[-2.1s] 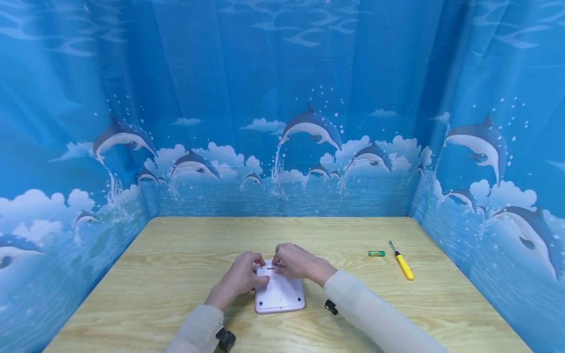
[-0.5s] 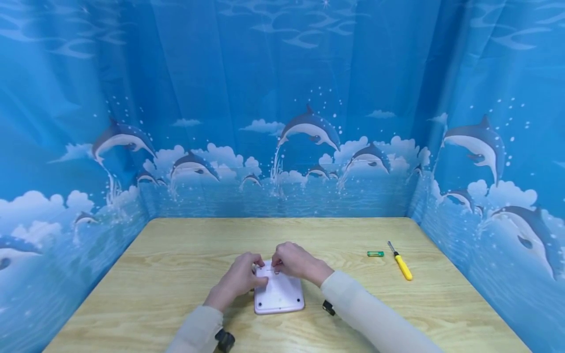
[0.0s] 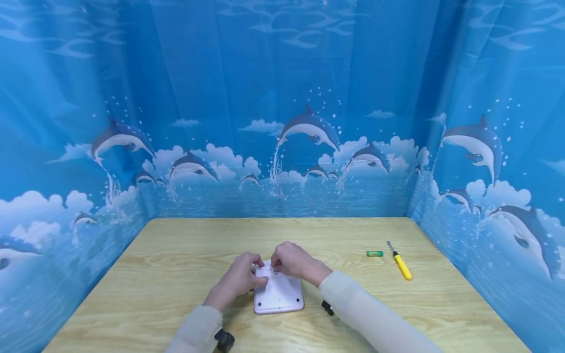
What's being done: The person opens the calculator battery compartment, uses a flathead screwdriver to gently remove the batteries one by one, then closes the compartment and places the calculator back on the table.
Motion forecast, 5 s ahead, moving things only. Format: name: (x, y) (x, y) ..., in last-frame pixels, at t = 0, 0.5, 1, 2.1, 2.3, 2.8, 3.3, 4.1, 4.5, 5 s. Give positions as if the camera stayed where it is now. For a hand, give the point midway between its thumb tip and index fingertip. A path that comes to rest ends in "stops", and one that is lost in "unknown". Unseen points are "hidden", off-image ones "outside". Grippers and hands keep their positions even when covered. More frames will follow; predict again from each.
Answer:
right hand: (272, 269) (273, 269) (273, 270) (274, 268) (278, 266) (288, 266) (288, 270) stops

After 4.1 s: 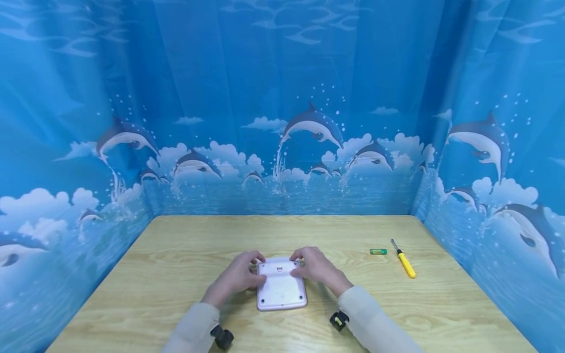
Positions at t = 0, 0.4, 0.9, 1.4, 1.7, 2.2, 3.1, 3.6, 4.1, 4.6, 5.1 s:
pink and white calculator: (281, 283) (281, 284) (281, 283) (281, 283) (282, 282) (281, 278) (279, 271) (277, 265) (277, 263) (279, 263) (283, 263)
left hand: (266, 272) (265, 273) (265, 273) (267, 273) (267, 270) (264, 264) (267, 262) (271, 257) (273, 262) (277, 265) (283, 268)
right hand: (290, 269) (289, 269) (290, 269) (290, 270) (290, 269) (290, 267) (291, 266) (289, 268) (285, 265) (286, 251) (292, 242)

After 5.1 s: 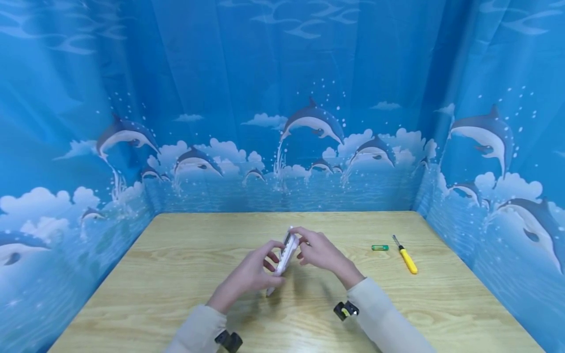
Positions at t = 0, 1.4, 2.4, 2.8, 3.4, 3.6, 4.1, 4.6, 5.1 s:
left hand: (284, 265) (286, 275) (267, 260) (265, 259) (265, 252) (267, 254) stops
right hand: (293, 238) (298, 249) stops

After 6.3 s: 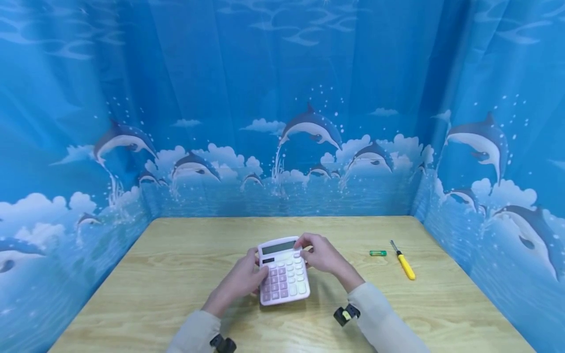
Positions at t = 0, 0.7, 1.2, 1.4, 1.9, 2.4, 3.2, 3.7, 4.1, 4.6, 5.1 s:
right hand: (297, 253) (298, 262) (299, 263) (297, 263) (299, 263) (299, 265) (299, 266) (297, 265) (298, 261) (298, 258) (297, 253)

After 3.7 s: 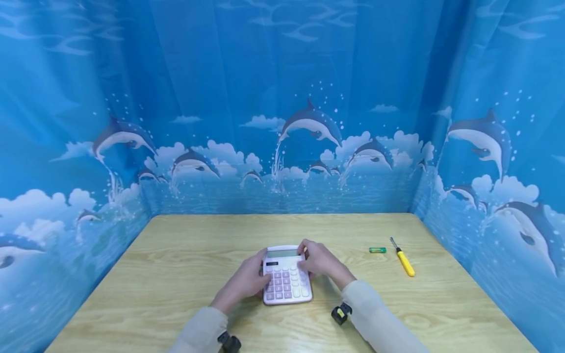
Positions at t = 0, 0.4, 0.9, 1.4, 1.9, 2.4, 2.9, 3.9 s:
pink and white calculator: (287, 275) (287, 272) (286, 269) (286, 264) (285, 259) (285, 257) (283, 252) (279, 247)
left hand: (268, 262) (270, 260) (270, 258) (270, 254) (271, 250) (270, 248) (269, 243) (265, 239)
right hand: (297, 261) (298, 258) (297, 255) (297, 250) (296, 246) (295, 244) (294, 240) (290, 235)

